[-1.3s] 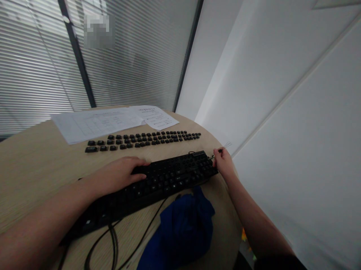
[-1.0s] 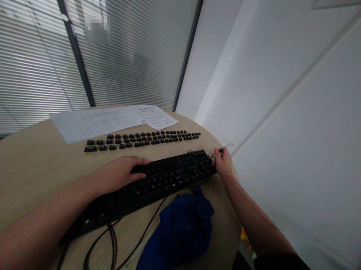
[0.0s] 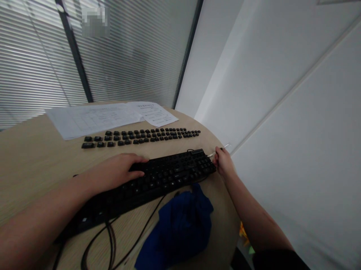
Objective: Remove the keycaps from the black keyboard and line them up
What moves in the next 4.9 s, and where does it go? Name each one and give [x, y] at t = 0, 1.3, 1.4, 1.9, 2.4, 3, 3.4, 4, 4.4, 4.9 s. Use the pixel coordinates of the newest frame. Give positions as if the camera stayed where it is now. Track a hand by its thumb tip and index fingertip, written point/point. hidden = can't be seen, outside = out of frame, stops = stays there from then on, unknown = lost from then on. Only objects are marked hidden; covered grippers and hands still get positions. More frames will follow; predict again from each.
wire keycap puller with black handle: [219, 151] [217, 150] [217, 150] [214, 151] [213, 152] [217, 151] [221, 149] [170, 180] [176, 171] [175, 169]
long black keycap: hidden hidden hidden hidden [209, 160] [209, 160] [209, 155] [159, 165] [153, 159] [162, 163]
left hand: [143, 173]/[148, 163] [143, 172]/[148, 162] [142, 172]/[148, 163] [143, 173]/[148, 163] [143, 172]/[148, 162] [143, 173]/[148, 163] [143, 172]/[148, 163] [160, 167]/[161, 164] [156, 163]/[153, 161] [158, 170]/[160, 169]

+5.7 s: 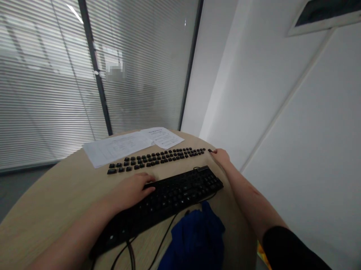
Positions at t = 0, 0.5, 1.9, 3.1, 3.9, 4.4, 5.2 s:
wire keycap puller with black handle: [215, 152] [212, 154] [118, 204] [116, 212] [120, 208] [121, 207] [135, 184]
long black keycap: [210, 151] [207, 152] [207, 157] stops
left hand: [153, 187]/[156, 183] [154, 187]/[157, 183] [125, 200]/[127, 199] [114, 212]/[121, 206] [115, 212]/[117, 209] [115, 211]/[118, 209] [115, 201]/[119, 194]
right hand: [211, 153]/[212, 155] [208, 154]/[210, 155] [105, 215]/[107, 214] [105, 227]/[111, 227] [109, 219]/[113, 220] [111, 216]/[116, 219] [129, 184]/[131, 187]

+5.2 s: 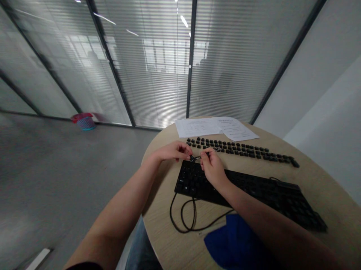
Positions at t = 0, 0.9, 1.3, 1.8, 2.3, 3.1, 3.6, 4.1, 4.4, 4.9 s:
wide black keycap: [192, 158] [188, 148] stops
left hand: [189, 160]/[192, 157] [186, 150]/[187, 146] stops

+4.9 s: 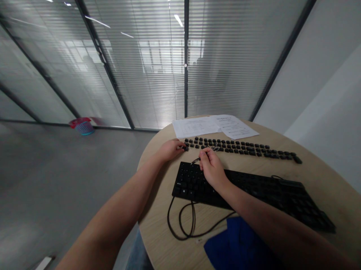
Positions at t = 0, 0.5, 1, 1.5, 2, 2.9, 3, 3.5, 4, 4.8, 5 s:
wire keycap puller with black handle: [205, 154] [200, 162] [196, 165] [193, 169] [195, 164] [202, 159] [201, 160] [209, 152] stops
small black keycap: hidden hidden hidden hidden hidden [189, 169] [188, 171] [194, 160] [195, 156] [194, 153] [189, 145]
left hand: [184, 150]/[186, 148] [192, 159]/[188, 161] [188, 167]/[190, 166] [189, 166]/[190, 166] [189, 167]/[189, 165] [189, 168]/[189, 166] [189, 168]/[189, 166] [192, 165]/[196, 159] [193, 159]/[196, 157] [193, 156]/[196, 153] [189, 145]/[191, 146]
right hand: [200, 150]/[200, 157] [195, 156]/[196, 163] [189, 165]/[192, 170] [186, 172]/[190, 176] [188, 167]/[191, 171] [196, 155]/[198, 161] [197, 154]/[200, 161] [206, 143]/[206, 151] [211, 140]/[209, 149] [214, 138]/[210, 149] [215, 138]/[210, 149]

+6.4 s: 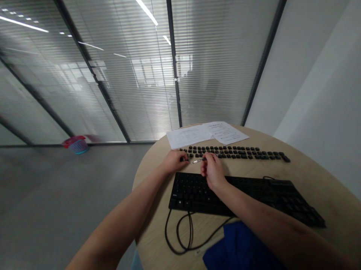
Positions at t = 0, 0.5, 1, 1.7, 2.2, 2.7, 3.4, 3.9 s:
wire keycap puller with black handle: [205, 158] [204, 159] [204, 160] [203, 158] [199, 177] [201, 178] [201, 182] [209, 166]
left hand: [187, 162]/[187, 161] [188, 162]/[187, 160] [186, 163]/[186, 159] [180, 154]/[180, 155] [195, 173]/[195, 173] [196, 175]/[194, 179] [197, 175]/[193, 178] [193, 166]/[196, 166]
right hand: [204, 152]/[204, 157] [202, 153]/[203, 158] [201, 154]/[203, 159] [200, 152]/[203, 156] [194, 170]/[199, 176] [193, 182]/[196, 186] [193, 186]/[196, 188] [207, 161]/[210, 167]

